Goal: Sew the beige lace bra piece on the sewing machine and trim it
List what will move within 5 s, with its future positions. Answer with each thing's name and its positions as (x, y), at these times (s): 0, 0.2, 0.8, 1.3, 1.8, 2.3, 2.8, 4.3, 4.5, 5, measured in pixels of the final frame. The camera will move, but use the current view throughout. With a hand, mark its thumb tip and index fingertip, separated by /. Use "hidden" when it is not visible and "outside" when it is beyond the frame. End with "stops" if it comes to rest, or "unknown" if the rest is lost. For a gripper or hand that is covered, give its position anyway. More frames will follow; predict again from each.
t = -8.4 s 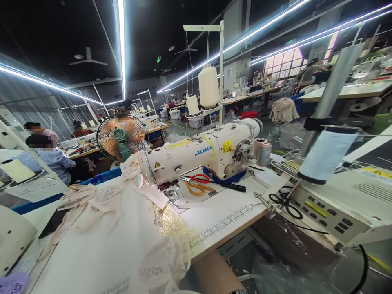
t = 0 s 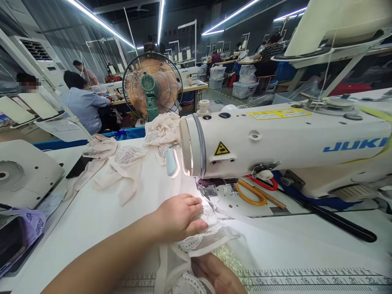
beige lace bra piece: (193, 243) (193, 243) (189, 238) (185, 235) (173, 224) (173, 223) (175, 228) (170, 222) (166, 227) (176, 221)
left hand: (206, 226)/(205, 210) (206, 227)/(205, 207) (203, 220)/(200, 201) (203, 215)/(197, 193) (180, 204)/(193, 198) (198, 234)/(195, 225) (198, 216)/(199, 218) (186, 211)/(184, 212) (181, 224)/(178, 223) (179, 196)/(180, 196)

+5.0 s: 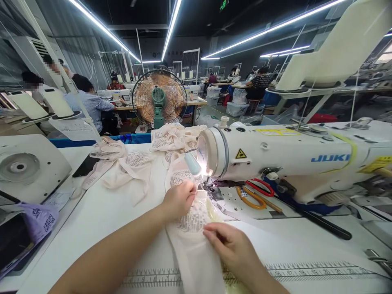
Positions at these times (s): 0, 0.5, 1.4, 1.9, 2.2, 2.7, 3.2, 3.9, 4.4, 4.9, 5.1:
beige lace bra piece: (191, 219) (199, 221) (202, 220) (202, 217) (204, 216) (202, 208) (200, 203) (203, 207) stops
left hand: (192, 196)/(193, 196) (199, 204)/(198, 204) (200, 207)/(205, 200) (192, 202)/(203, 196) (205, 234)/(199, 200) (193, 216)/(193, 189) (197, 215)/(190, 196) (199, 187)/(199, 192) stops
right hand: (205, 231)/(202, 235) (215, 222)/(223, 238) (218, 217)/(227, 230) (221, 214)/(218, 223) (232, 228)/(219, 224) (229, 227)/(212, 212) (225, 225)/(210, 210) (220, 214)/(218, 219) (215, 216)/(209, 211) (216, 217)/(209, 212) (216, 216)/(209, 215)

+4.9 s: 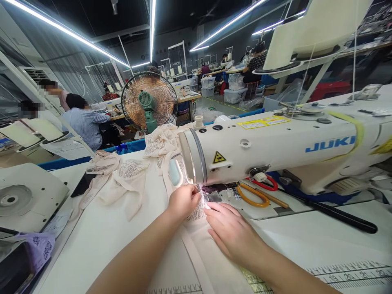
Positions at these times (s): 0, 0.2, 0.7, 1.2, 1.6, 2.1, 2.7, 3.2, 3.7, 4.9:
beige lace bra piece: (197, 216) (197, 216) (189, 215) (180, 223) (180, 226) (181, 223) (188, 225) (187, 220) (188, 222) (187, 229)
left hand: (197, 194)/(197, 199) (196, 194)/(196, 200) (192, 186)/(194, 186) (197, 192)/(200, 193) (193, 192)/(194, 195) (196, 189)/(198, 193) (196, 193)/(194, 198) (194, 190)/(190, 197) (194, 192)/(191, 199) (196, 192)/(194, 196)
right hand: (212, 226)/(204, 220) (212, 225)/(205, 224) (205, 221)/(201, 229) (194, 220)/(189, 225) (196, 222)/(193, 228) (198, 220)/(193, 226) (225, 222)/(227, 232) (305, 199)/(296, 202) (277, 202)/(274, 200) (288, 211)/(282, 217)

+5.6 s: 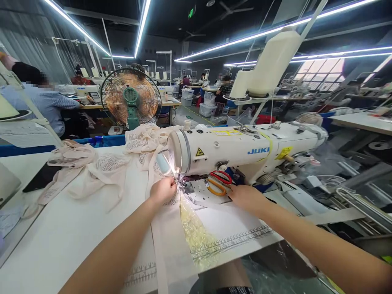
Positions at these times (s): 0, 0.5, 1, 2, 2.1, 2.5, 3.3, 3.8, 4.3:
small dark metal tweezers: hidden hidden hidden (183, 188) (182, 188) (183, 187) (204, 185) (218, 184) (229, 200)
right hand: (236, 195)/(234, 199) (240, 196)/(230, 198) (238, 193)/(232, 193) (184, 190)/(185, 195) stops

